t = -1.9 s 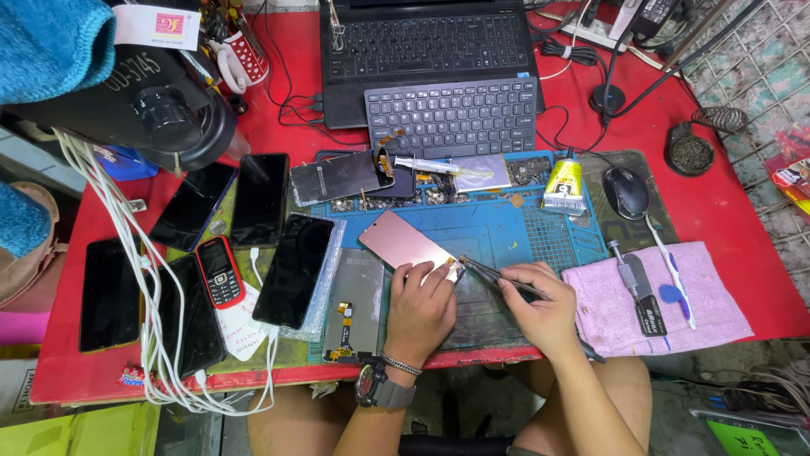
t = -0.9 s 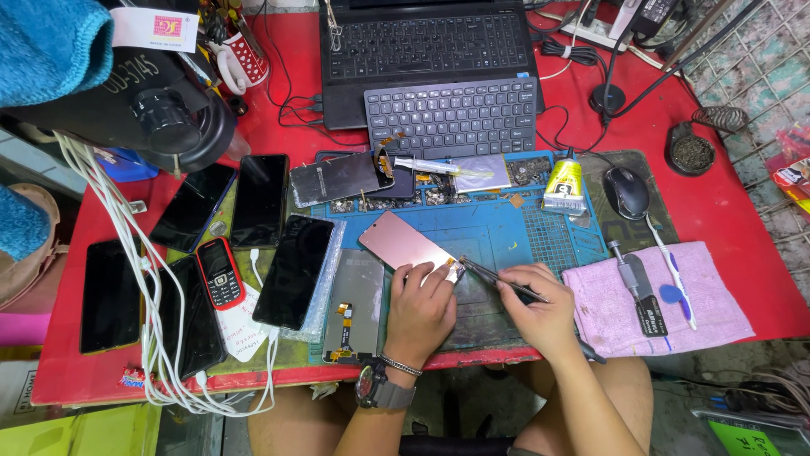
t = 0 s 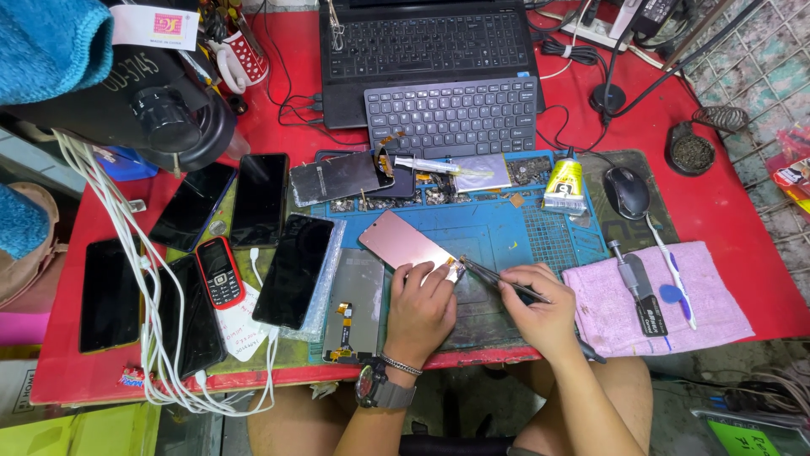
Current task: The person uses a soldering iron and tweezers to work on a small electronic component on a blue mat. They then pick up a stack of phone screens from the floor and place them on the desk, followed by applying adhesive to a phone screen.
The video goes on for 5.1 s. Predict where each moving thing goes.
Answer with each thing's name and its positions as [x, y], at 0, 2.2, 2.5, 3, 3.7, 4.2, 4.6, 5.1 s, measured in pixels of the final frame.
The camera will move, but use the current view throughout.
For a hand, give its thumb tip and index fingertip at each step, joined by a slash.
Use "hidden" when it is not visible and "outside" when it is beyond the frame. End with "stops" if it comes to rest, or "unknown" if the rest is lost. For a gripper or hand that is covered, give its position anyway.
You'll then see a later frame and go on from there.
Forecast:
metal tweezers: [508, 279] [523, 264] [527, 262] [527, 263] [525, 264] [526, 265] [526, 266] [526, 257]
left hand: [447, 289]/[449, 291] [446, 287]/[449, 289] [447, 288]/[449, 289] [446, 287]/[449, 289] [446, 287]/[449, 290] [446, 288]/[449, 290] [446, 288]/[448, 290] [428, 289]/[440, 283]
right hand: [501, 281]/[501, 279] [518, 267]/[520, 259] [522, 265]/[525, 257] [521, 266]/[526, 257] [520, 266]/[523, 258] [522, 270]/[523, 263] [522, 270]/[521, 264] [528, 263]/[525, 257]

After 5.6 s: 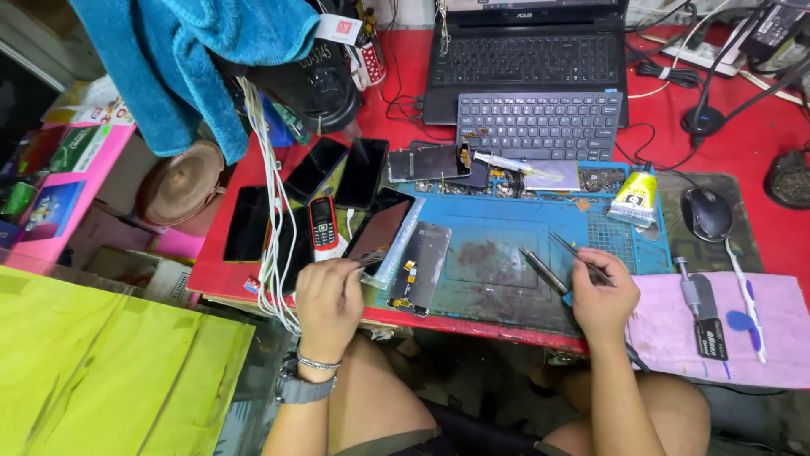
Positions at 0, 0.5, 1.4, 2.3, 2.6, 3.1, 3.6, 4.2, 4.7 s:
copper-pink backed phone screen: [377, 236] [378, 164] [396, 157] [413, 157] stops
silver-backed phone screen with orange flex cable: [420, 269] [420, 269] [420, 269] [420, 265] [445, 262] [461, 260] [469, 256] stops
left hand: [355, 270]/[360, 266] [415, 172]/[415, 170] [441, 152]/[443, 152] [407, 270]/[413, 277] [452, 246]/[462, 255] [497, 260]/[497, 261] [503, 255]/[501, 243] [504, 255]/[505, 254] [469, 271]/[490, 247]

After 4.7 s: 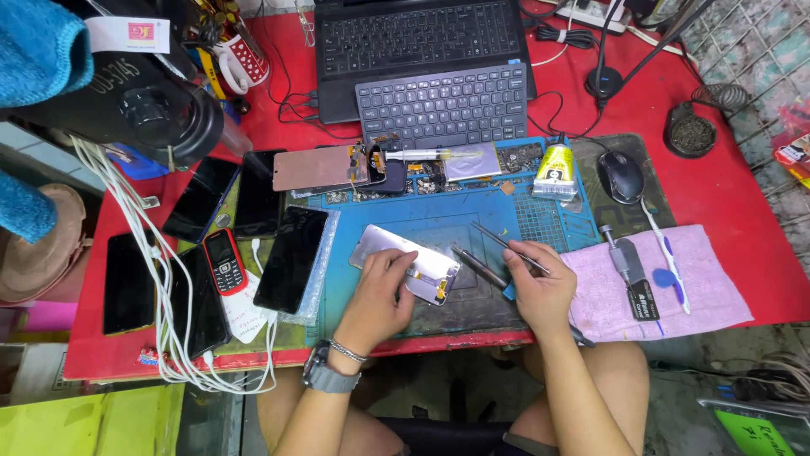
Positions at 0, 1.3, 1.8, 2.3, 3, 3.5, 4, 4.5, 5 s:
metal tweezers: [511, 250] [513, 248] [511, 249] [510, 250] [509, 252] [509, 252] [497, 259] [496, 266] [498, 266]
left hand: [402, 287]/[419, 257] [438, 258]/[433, 260] [439, 266]/[438, 266] stops
right hand: [506, 252]/[512, 243] [509, 250]/[514, 240] [511, 253]/[514, 242] [510, 254]/[512, 245] [508, 255]/[510, 245] [509, 255]/[510, 245] [497, 265]/[499, 256] [495, 270]/[499, 265] [495, 269]/[498, 267]

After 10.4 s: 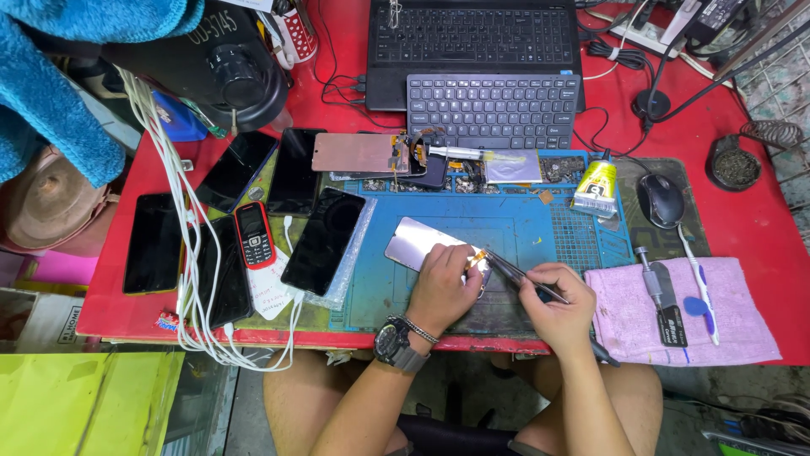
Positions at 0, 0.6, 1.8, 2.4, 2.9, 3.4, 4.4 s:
metal tweezers: [526, 276] [526, 276] [526, 277] [526, 277] [526, 277] [526, 276] [549, 260]
right hand: [525, 278]/[528, 277] [523, 278]/[527, 278] [524, 278]/[525, 278] [523, 278]/[526, 278] [524, 278]/[526, 278] [524, 279]/[526, 279] [550, 265]/[553, 261]

